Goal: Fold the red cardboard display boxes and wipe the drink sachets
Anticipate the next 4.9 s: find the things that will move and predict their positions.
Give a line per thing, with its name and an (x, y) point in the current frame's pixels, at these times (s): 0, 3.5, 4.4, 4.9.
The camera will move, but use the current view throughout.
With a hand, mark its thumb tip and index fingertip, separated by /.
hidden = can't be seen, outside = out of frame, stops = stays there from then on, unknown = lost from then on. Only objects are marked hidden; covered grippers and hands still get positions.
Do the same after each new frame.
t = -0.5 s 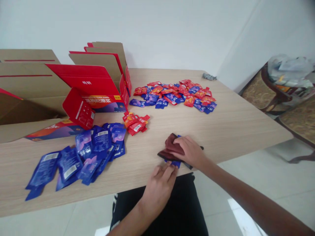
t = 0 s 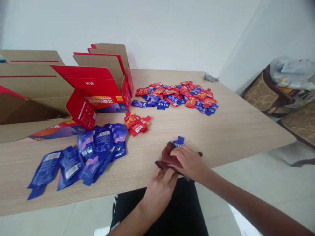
brown wiping cloth: (170, 158) (214, 139) (218, 137) (220, 137)
blue drink sachet: hidden (164, 103) (169, 104) (182, 146)
left hand: (174, 178)/(178, 172) (167, 107)/(164, 103) (165, 103)/(163, 103) (177, 149)/(178, 142)
right hand: (173, 160)/(174, 151) (220, 135)/(218, 133) unknown

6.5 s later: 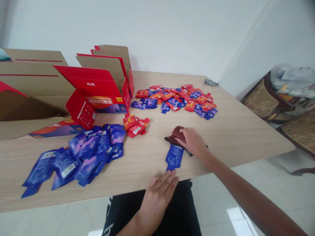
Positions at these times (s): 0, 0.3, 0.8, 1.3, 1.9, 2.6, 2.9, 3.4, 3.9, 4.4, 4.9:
brown wiping cloth: (178, 136) (167, 161) (181, 138) (193, 131) (207, 145) (208, 145) (207, 145) (173, 153) (175, 137) (176, 132) (171, 135)
blue drink sachet: (175, 155) (176, 146) (174, 156) (175, 155) (173, 165) (173, 164) (171, 159) (168, 167) (168, 161) stops
left hand: (172, 188)/(179, 179) (174, 189)/(179, 179) (173, 188)/(179, 179) (176, 188)/(181, 177) (169, 188)/(177, 180) (170, 149)/(171, 143) (188, 192)/(186, 171) (168, 191)/(175, 182) stops
right hand: (177, 140)/(179, 134) (170, 161)/(171, 153) (178, 144)/(182, 137) (190, 131)/(197, 125) (211, 141)/(216, 139) (211, 141)/(217, 140) (211, 141)/(217, 140) (174, 158)/(179, 149) (171, 144)/(175, 136) (172, 138)/(176, 131) (170, 140)/(172, 133)

